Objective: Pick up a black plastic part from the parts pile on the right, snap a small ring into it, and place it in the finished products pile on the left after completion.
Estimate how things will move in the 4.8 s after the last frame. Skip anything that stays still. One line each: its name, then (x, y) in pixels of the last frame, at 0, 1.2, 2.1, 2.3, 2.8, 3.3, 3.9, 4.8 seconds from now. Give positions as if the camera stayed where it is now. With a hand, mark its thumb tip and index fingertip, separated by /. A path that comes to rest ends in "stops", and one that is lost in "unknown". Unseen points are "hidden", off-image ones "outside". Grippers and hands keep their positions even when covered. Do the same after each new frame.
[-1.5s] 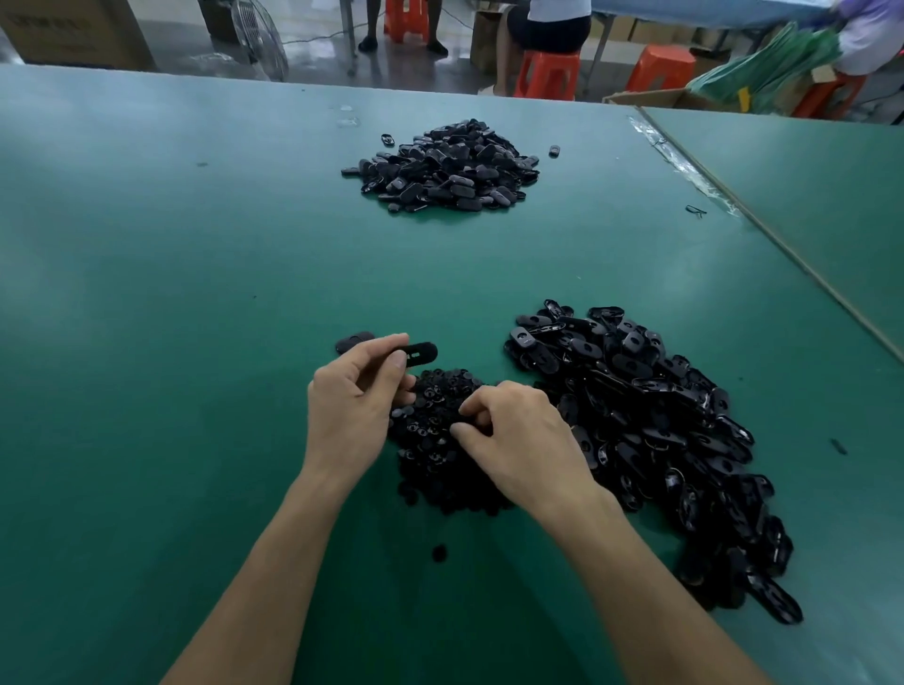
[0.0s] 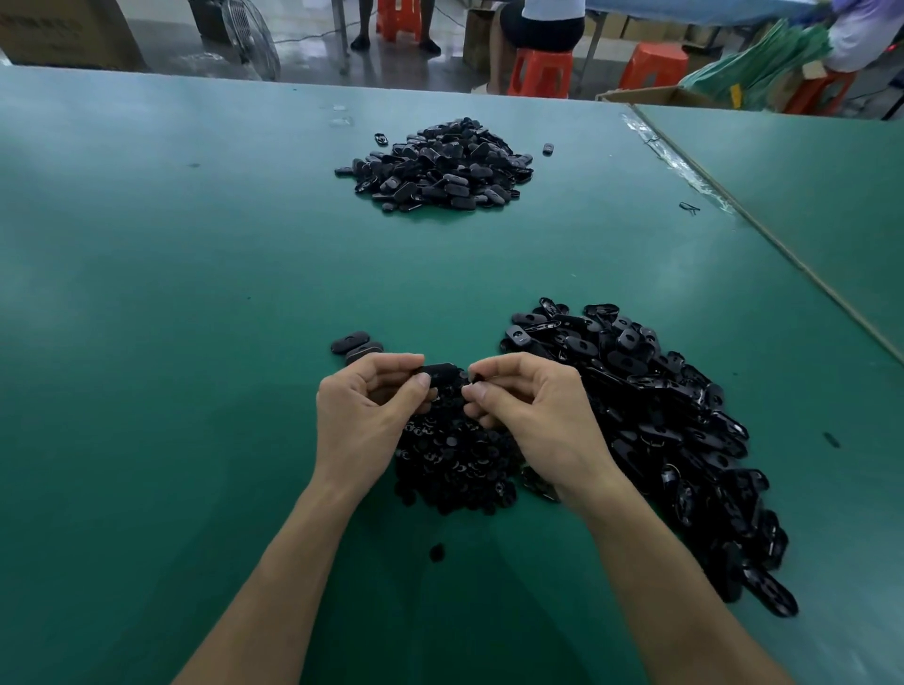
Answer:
black oval plastic part: (436, 374) (450, 381) (449, 389) (449, 389) (450, 391) (450, 399) (450, 385) (454, 383)
left hand: (426, 377)/(423, 362) (450, 396)/(451, 377) (451, 399)/(451, 381) (450, 399)/(451, 380) (452, 401)/(455, 385) (459, 405)/(462, 390) (444, 387)/(445, 375) (446, 388)/(451, 376)
right hand: (470, 388)/(471, 372) (463, 387)/(473, 386) (468, 391)/(468, 396) (465, 397)/(480, 399) (466, 397)/(478, 399) (485, 408)/(467, 409) (461, 395)/(453, 381) (464, 389)/(460, 364)

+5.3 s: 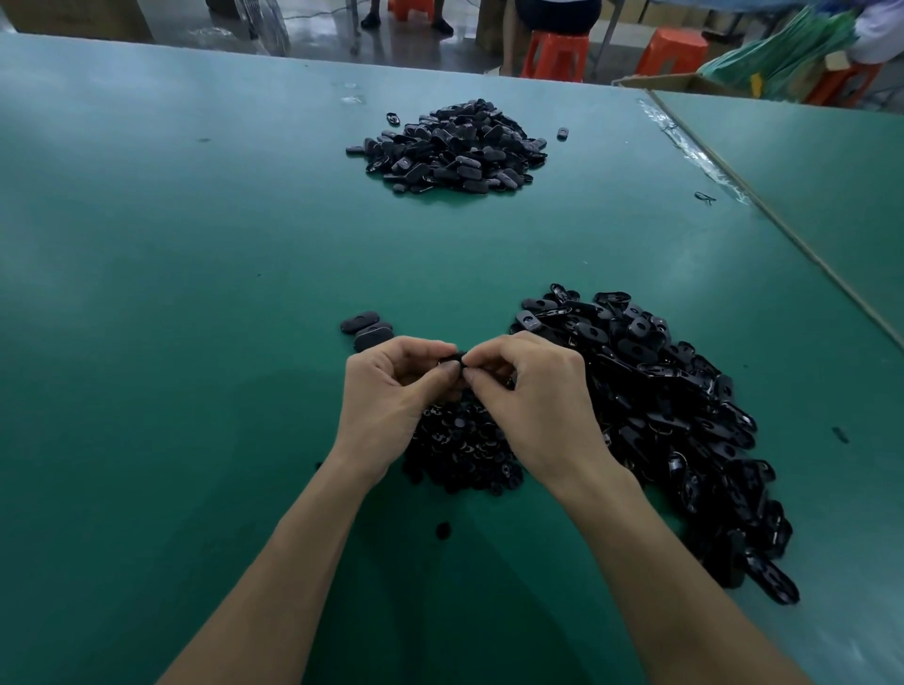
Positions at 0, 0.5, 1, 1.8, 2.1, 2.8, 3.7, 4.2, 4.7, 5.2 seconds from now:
black oval plastic part: (452, 362) (458, 361) (454, 366) (450, 360) (461, 360) (465, 370) (456, 356) (468, 353) (469, 358) (467, 360)
left hand: (455, 369)/(453, 356) (457, 374)/(459, 352) (460, 374)/(463, 356) (455, 367)/(457, 352) (458, 367)/(459, 350) (464, 376)/(463, 361) (458, 367)/(456, 353) (460, 367)/(465, 345) (468, 373)/(472, 348) (467, 376)/(469, 353)
right hand: (469, 367)/(462, 358) (480, 359)/(469, 356) (474, 359)/(463, 359) (459, 365)/(460, 355) (465, 372)/(467, 351) (477, 374)/(476, 369) (471, 360)/(465, 355) (490, 354)/(490, 346) (485, 364)/(482, 352) (483, 362)/(475, 354)

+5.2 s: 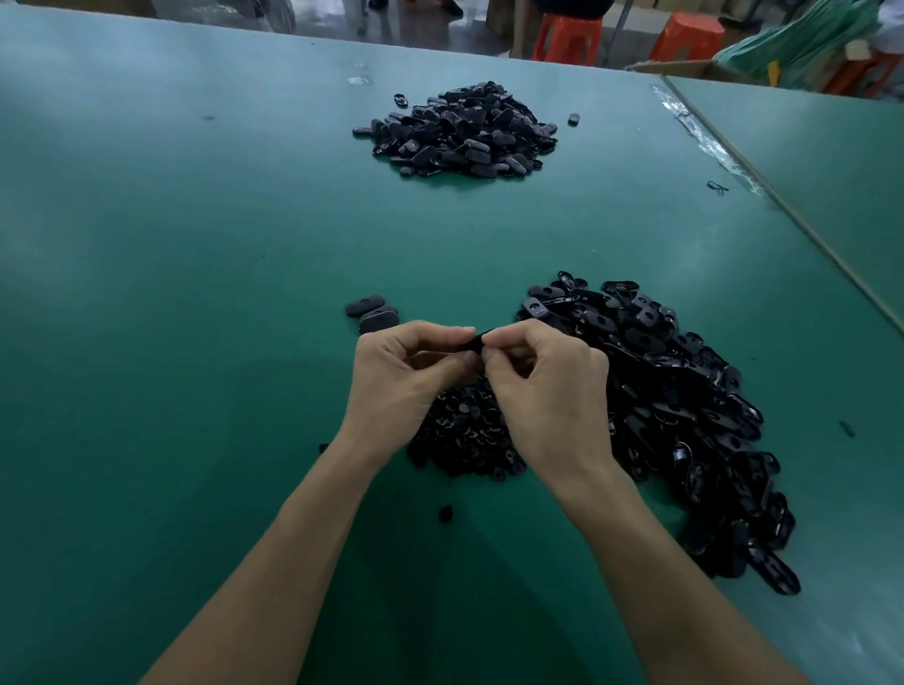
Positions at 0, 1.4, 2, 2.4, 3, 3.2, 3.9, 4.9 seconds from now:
black oval plastic part: (473, 345) (469, 354) (470, 359) (470, 355) (470, 361) (470, 362) (474, 367) (354, 328)
left hand: (473, 360)/(476, 337) (466, 363)/(465, 345) (474, 368)/(469, 355) (470, 364)/(466, 348) (471, 369)/(472, 355) (473, 369)/(476, 355) (472, 378)/(471, 364) (371, 307)/(364, 302)
right hand: (490, 346)/(482, 338) (477, 364)/(472, 346) (479, 369)/(477, 357) (477, 366)/(474, 353) (476, 371)/(475, 360) (478, 373)/(477, 361) (484, 376)/(479, 367) (534, 297)/(551, 302)

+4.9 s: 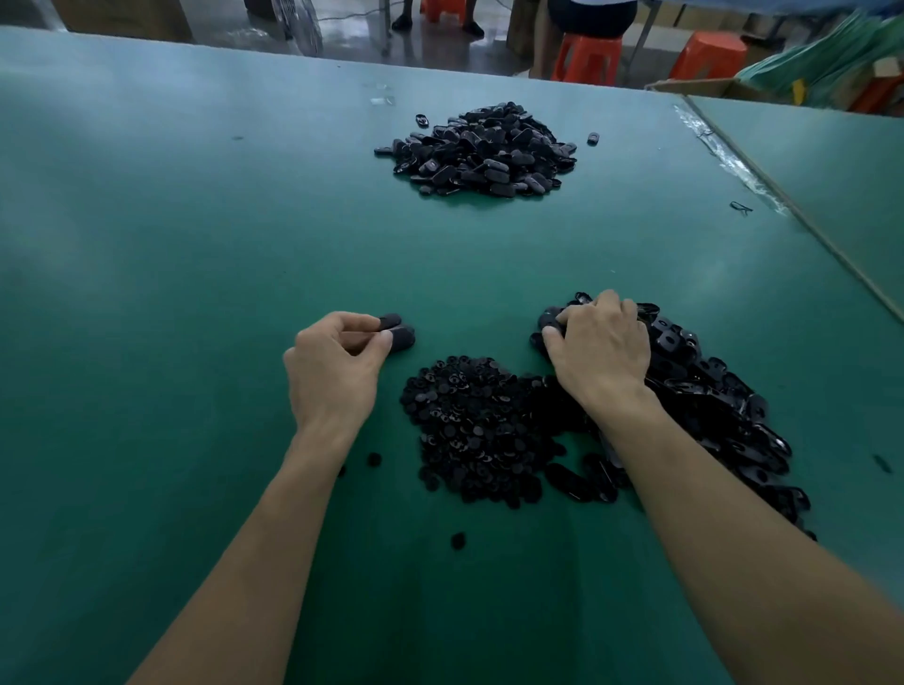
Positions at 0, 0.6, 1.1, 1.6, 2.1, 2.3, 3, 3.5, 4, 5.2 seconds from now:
black oval plastic part: (370, 347) (382, 352) (396, 358) stops
black oval plastic part: (552, 321) (505, 361) (489, 394) (470, 373) (442, 356) (438, 353) (456, 356) (481, 372) (485, 372) (479, 385)
left hand: (387, 326)/(381, 321) (464, 349)/(461, 364) (476, 384)/(476, 383) (471, 378)/(465, 345) (434, 359)/(432, 339) (429, 358)/(434, 339) (447, 362)/(448, 344) (468, 376)/(470, 361) (470, 384)/(474, 364) (472, 396)/(481, 367)
right hand: (551, 319)/(569, 323) (511, 370)/(497, 350) (494, 397)/(490, 387) (489, 396)/(485, 388) (464, 410)/(472, 398) (463, 407)/(471, 408) (513, 385)/(490, 394) (499, 401)/(489, 382) (503, 388)/(494, 379) (498, 390)/(492, 384)

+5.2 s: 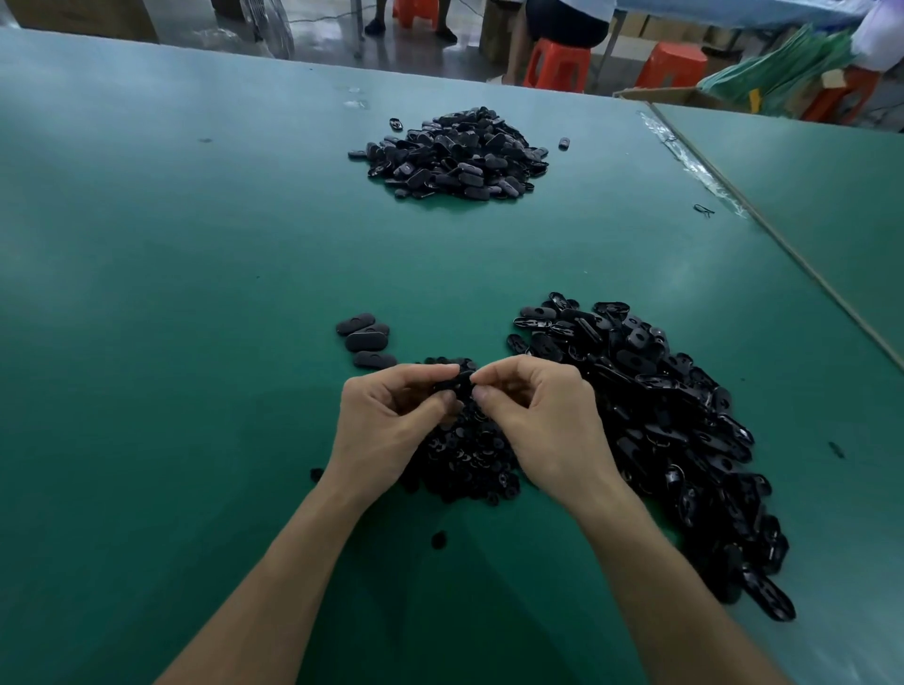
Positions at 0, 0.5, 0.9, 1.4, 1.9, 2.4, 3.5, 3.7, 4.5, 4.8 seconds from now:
black oval plastic part: hidden hidden hidden hidden hidden hidden (494, 342) (455, 370) (445, 388) (444, 384)
left hand: (450, 396)/(458, 367) (456, 398)/(464, 370) (461, 399)/(472, 376) (466, 404)/(466, 384) (468, 407)/(464, 383) (468, 406)/(464, 383) (399, 333)/(389, 317) (428, 350)/(427, 355) (437, 378)/(436, 369) (436, 377)/(438, 372)
right hand: (476, 389)/(469, 383) (472, 387)/(490, 387) (474, 386)/(483, 396) (474, 393)/(466, 382) (477, 397)/(467, 390) (477, 397)/(469, 389) (496, 343)/(489, 324) (458, 374)/(455, 350) (456, 388)/(456, 388) (450, 395)/(450, 385)

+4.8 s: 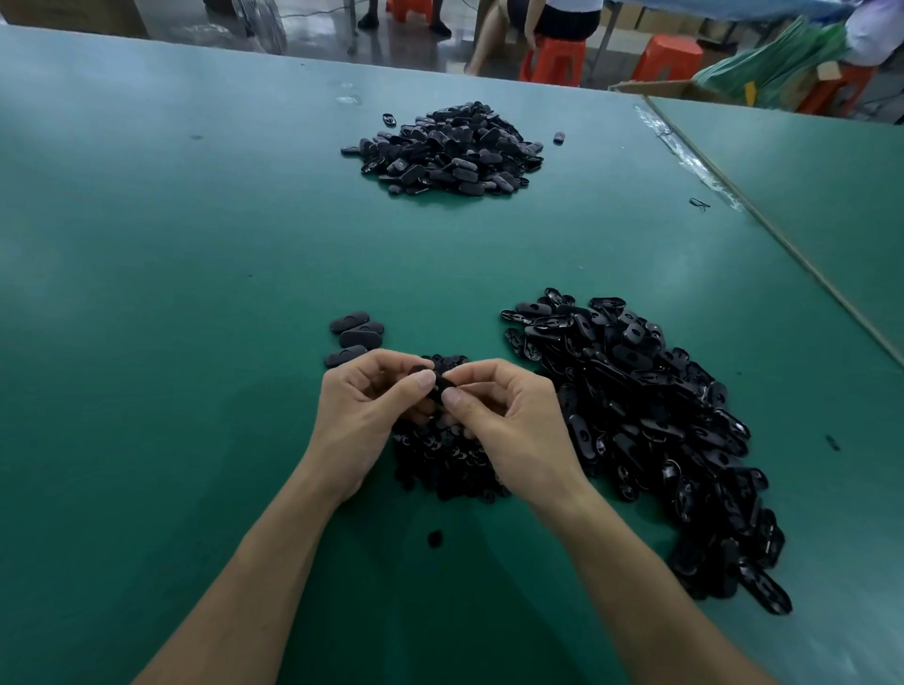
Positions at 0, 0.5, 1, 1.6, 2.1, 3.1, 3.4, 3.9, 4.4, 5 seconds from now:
black oval plastic part: (438, 383) (430, 368) (431, 364) (430, 363) (436, 374) (435, 384) (429, 381) (439, 381) stops
small black ring: hidden hidden (458, 404) (478, 380) (449, 375) (445, 382) hidden hidden hidden hidden
left hand: (430, 375)/(432, 370) (413, 364)/(421, 352) (426, 377)/(420, 360) (423, 371)/(419, 358) (435, 388)/(430, 370) (441, 397)/(438, 379) (437, 397)/(432, 380) (441, 392)/(432, 370) (446, 400)/(442, 378) (450, 398)/(439, 374)
right hand: (445, 393)/(444, 383) (457, 404)/(456, 386) (463, 392)/(457, 395) (489, 380)/(477, 375) (462, 371)/(445, 360) (460, 379)/(445, 381) (450, 382)/(435, 378) (452, 387)/(439, 364) (453, 392)/(449, 388) (455, 391)/(447, 386)

